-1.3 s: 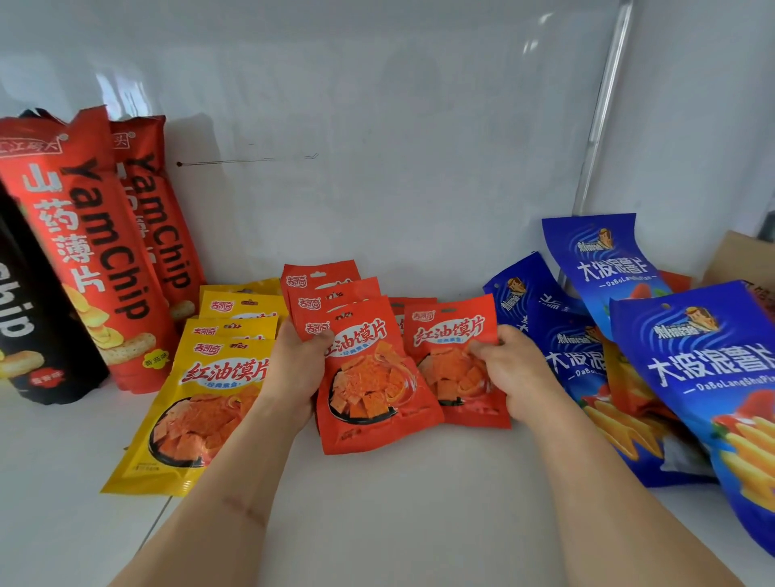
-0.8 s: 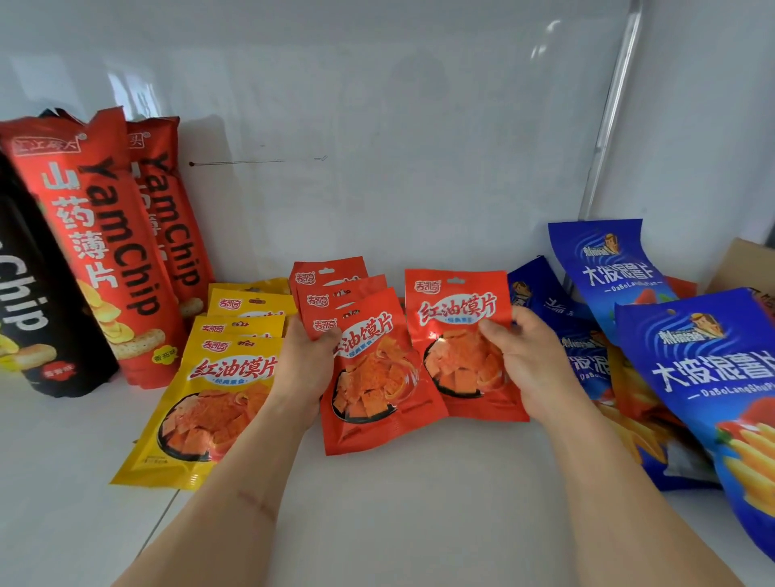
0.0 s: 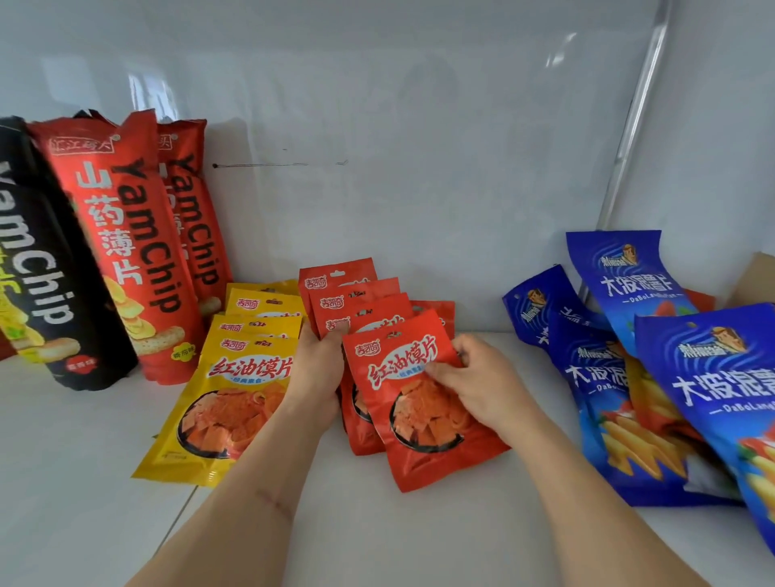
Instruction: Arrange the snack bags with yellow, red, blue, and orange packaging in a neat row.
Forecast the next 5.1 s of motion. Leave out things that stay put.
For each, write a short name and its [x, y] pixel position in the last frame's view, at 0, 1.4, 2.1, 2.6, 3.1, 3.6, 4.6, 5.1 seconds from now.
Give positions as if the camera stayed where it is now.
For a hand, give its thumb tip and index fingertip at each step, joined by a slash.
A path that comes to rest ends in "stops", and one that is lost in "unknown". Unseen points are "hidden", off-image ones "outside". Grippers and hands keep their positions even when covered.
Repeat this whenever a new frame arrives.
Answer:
bunch of red snack bags: [357, 327] [350, 318] [350, 311] [358, 317] [361, 314] [381, 305] [375, 311] [384, 318]
red snack bag: [418, 399] [409, 395] [407, 388] [380, 370] [372, 380] [391, 325] [369, 323] [374, 332]
red snack bag: [436, 315] [460, 300] [553, 298] [426, 410] [424, 406] [403, 404] [367, 399] [375, 408]
left hand: [347, 315]/[347, 305] [355, 321]/[344, 307] [350, 317]/[338, 306] [351, 317]/[346, 307] [375, 329]/[351, 307] [382, 327]/[377, 318] [358, 331]/[334, 316] [350, 320]/[333, 288]
right hand: [420, 361]/[435, 358] [480, 289]/[476, 299] [597, 281]/[594, 300] [437, 367]/[443, 383] [427, 357]/[449, 359] [411, 350]/[434, 363] [375, 362]/[414, 373] [393, 360]/[441, 368]

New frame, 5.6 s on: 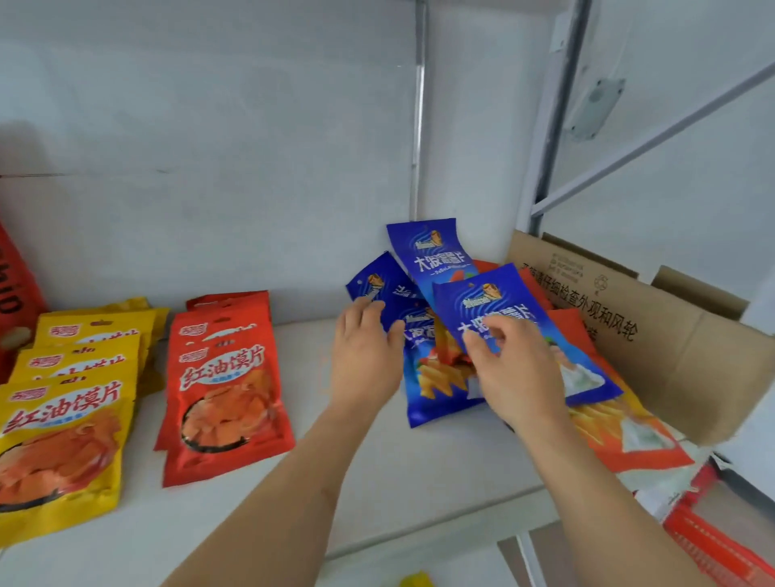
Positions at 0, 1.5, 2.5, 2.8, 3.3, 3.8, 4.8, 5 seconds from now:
blue chip bag: [523, 339] [394, 276] [343, 252] [339, 261] [327, 285] [330, 275] [290, 265] [302, 267]
blue chip bag: [434, 258] [446, 270] [387, 314] [370, 326] [349, 351] [352, 347] [325, 341] [334, 344]
blue chip bag: [438, 369] [438, 369] [438, 369] [438, 369] [438, 369] [439, 358] [447, 318] [436, 324]
left hand: [394, 322]/[379, 305] [371, 289]/[374, 293] [317, 270]/[348, 281] [354, 299]/[342, 296] [329, 319]/[317, 319] [328, 313]/[319, 309] [301, 306]/[281, 303] [306, 307]/[291, 307]
right hand: [468, 330]/[481, 324] [462, 265]/[487, 267] [400, 299]/[416, 300] [385, 302]/[404, 297] [439, 333]/[442, 339] [432, 334]/[467, 317] [453, 304]/[486, 277] [444, 305]/[466, 273]

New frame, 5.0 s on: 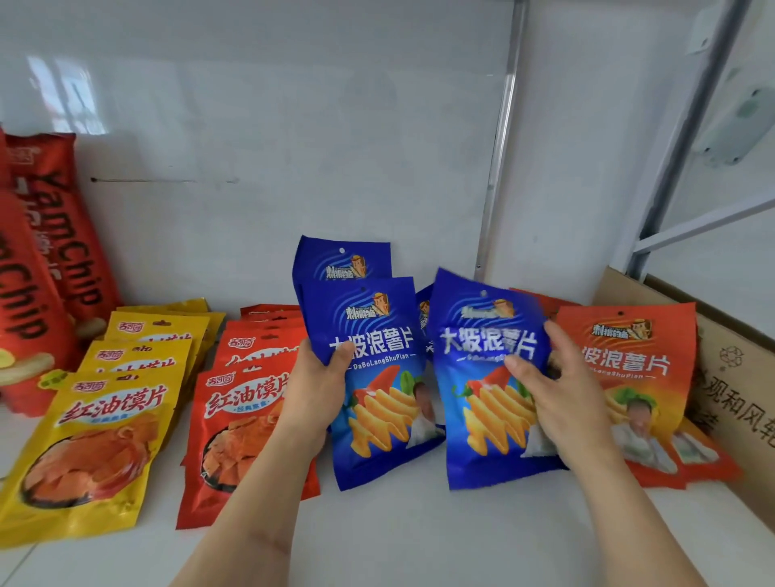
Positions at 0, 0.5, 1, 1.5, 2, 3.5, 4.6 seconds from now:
blue chip bag: [348, 297] [352, 275] [346, 274] [343, 275] [343, 274] [351, 268] [357, 280]
blue chip bag: [375, 379] [374, 323] [369, 318] [364, 317] [364, 317] [376, 308] [373, 315]
blue chip bag: [494, 381] [420, 431] [422, 429] [419, 427] [418, 430] [396, 411] [383, 350]
blue chip bag: [425, 312] [425, 312] [425, 312] [462, 355] [468, 346] [452, 460] [399, 475]
left hand: [349, 335]/[335, 332] [323, 313]/[343, 327] [363, 346]/[344, 342] [359, 344]/[340, 340] [358, 342]/[339, 340] [343, 316]/[346, 327] [349, 359]/[346, 360]
right hand: [507, 356]/[540, 319] [417, 395]/[440, 338] [454, 326]/[463, 319] [443, 351]/[475, 348] [473, 331]/[487, 348] [437, 411]/[469, 416] [407, 406]/[430, 394]

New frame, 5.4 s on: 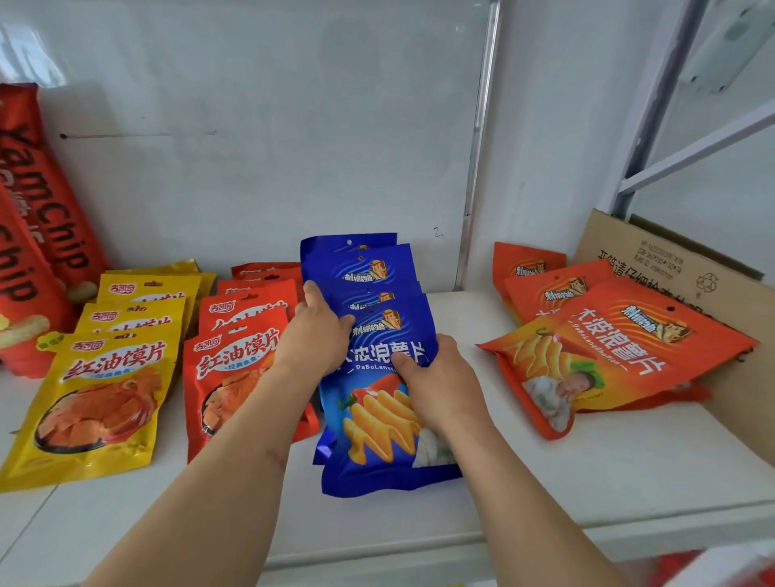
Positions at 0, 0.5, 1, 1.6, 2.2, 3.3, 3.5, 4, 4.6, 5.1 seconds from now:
blue chip bag: [369, 301] [366, 290] [360, 283] [374, 293] stops
blue chip bag: [385, 399] [372, 383] [377, 391] [373, 400] stops
orange chip bag: [605, 351] [605, 351] [605, 351] [605, 351] [619, 347] [532, 362] [501, 338] [492, 272] [469, 259] [456, 250]
orange chip bag: [557, 293] [557, 293] [557, 293] [557, 293] [557, 293] [557, 293] [557, 293] [602, 338] [621, 346] [571, 324]
left hand: [350, 313]/[309, 282] [343, 305]/[305, 271] [334, 279]/[297, 244] [491, 288]/[468, 261] [465, 298]/[451, 283] [542, 334]/[513, 321] [502, 311]/[480, 307] [500, 288]/[481, 280] [495, 278]/[487, 278] [514, 278]/[491, 275]
right hand: [392, 347]/[421, 338] [379, 334]/[413, 330] [413, 319]/[448, 312] [521, 364]/[532, 362] [495, 328]/[506, 341] [485, 213]/[503, 230] [487, 192]/[508, 216] [564, 253]/[573, 248] [576, 305]/[620, 284] [535, 279]/[559, 263]

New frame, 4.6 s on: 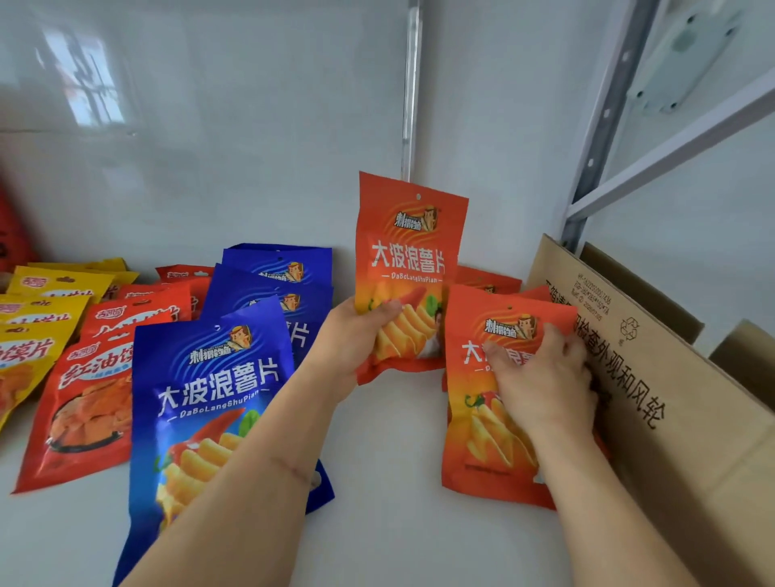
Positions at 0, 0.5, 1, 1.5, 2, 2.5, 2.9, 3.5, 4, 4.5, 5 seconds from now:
orange chip bag: [406, 278] [391, 267] [367, 252] [394, 224] [358, 216] [347, 213] [345, 213] [295, 186] [355, 188] [370, 193] [354, 198]
orange chip bag: [506, 393] [450, 363] [434, 341] [416, 324] [386, 312] [378, 311] [375, 311] [342, 282] [378, 245] [387, 244] [372, 248]
orange chip bag: [545, 297] [545, 297] [545, 297] [545, 297] [501, 367] [496, 365] [481, 383] [527, 314] [440, 367] [425, 377] [423, 374]
orange chip bag: [487, 283] [487, 283] [487, 283] [487, 283] [487, 283] [487, 283] [487, 283] [487, 283] [487, 283] [487, 283] [487, 320]
left hand: [400, 302]/[399, 300] [415, 303]/[404, 297] [388, 286]/[385, 279] [397, 301]/[393, 286] [359, 286]/[356, 277] [348, 281]/[347, 276] [345, 281]/[345, 277] [303, 265]/[299, 258] [346, 268]/[362, 271] [381, 285]/[369, 280] [365, 286]/[360, 281]
right hand: [488, 338]/[549, 320] [442, 307]/[482, 290] [459, 310]/[481, 294] [438, 292]/[466, 270] [499, 320]/[528, 313] [466, 351]/[538, 335] [478, 350]/[513, 340] [534, 292]/[604, 256] [438, 328]/[475, 279] [421, 341]/[453, 293] [487, 304]/[503, 317]

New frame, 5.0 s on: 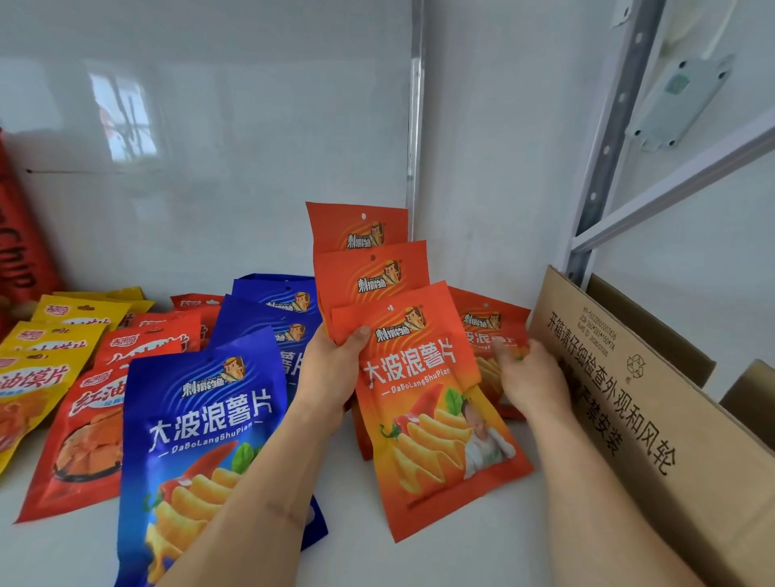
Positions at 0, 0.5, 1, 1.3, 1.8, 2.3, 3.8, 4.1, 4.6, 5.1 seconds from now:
orange chip bag: [358, 232] [355, 234] [346, 227] [346, 228] [356, 232] [362, 225] [427, 288] [432, 288] [455, 279] [460, 277]
orange chip bag: [375, 281] [369, 281] [360, 274] [363, 273] [374, 269] [389, 256] [449, 299] [453, 298] [463, 292] [469, 292]
orange chip bag: [424, 409] [420, 406] [409, 396] [406, 395] [391, 317] [396, 305] [457, 324] [465, 325] [469, 317] [475, 320]
orange chip bag: [494, 351] [494, 336] [525, 265] [511, 308] [426, 452] [406, 452] [460, 480] [487, 492] [502, 436] [510, 441]
left hand: [368, 318]/[363, 313] [361, 318]/[355, 313] [354, 312]/[349, 307] [357, 314]/[355, 307] [363, 310]/[369, 310] [412, 333]/[378, 297] [440, 345]/[423, 340] [441, 344]/[418, 343] [455, 343]/[436, 333] [457, 343]/[433, 334]
right hand: [491, 336]/[509, 349] [484, 349]/[494, 346] [524, 287]/[553, 254] [530, 310]/[549, 270] [477, 399]/[481, 383] [470, 390]/[493, 378] [498, 397]/[510, 407] [499, 370]/[513, 383] [498, 361]/[509, 365] [510, 370]/[547, 363]

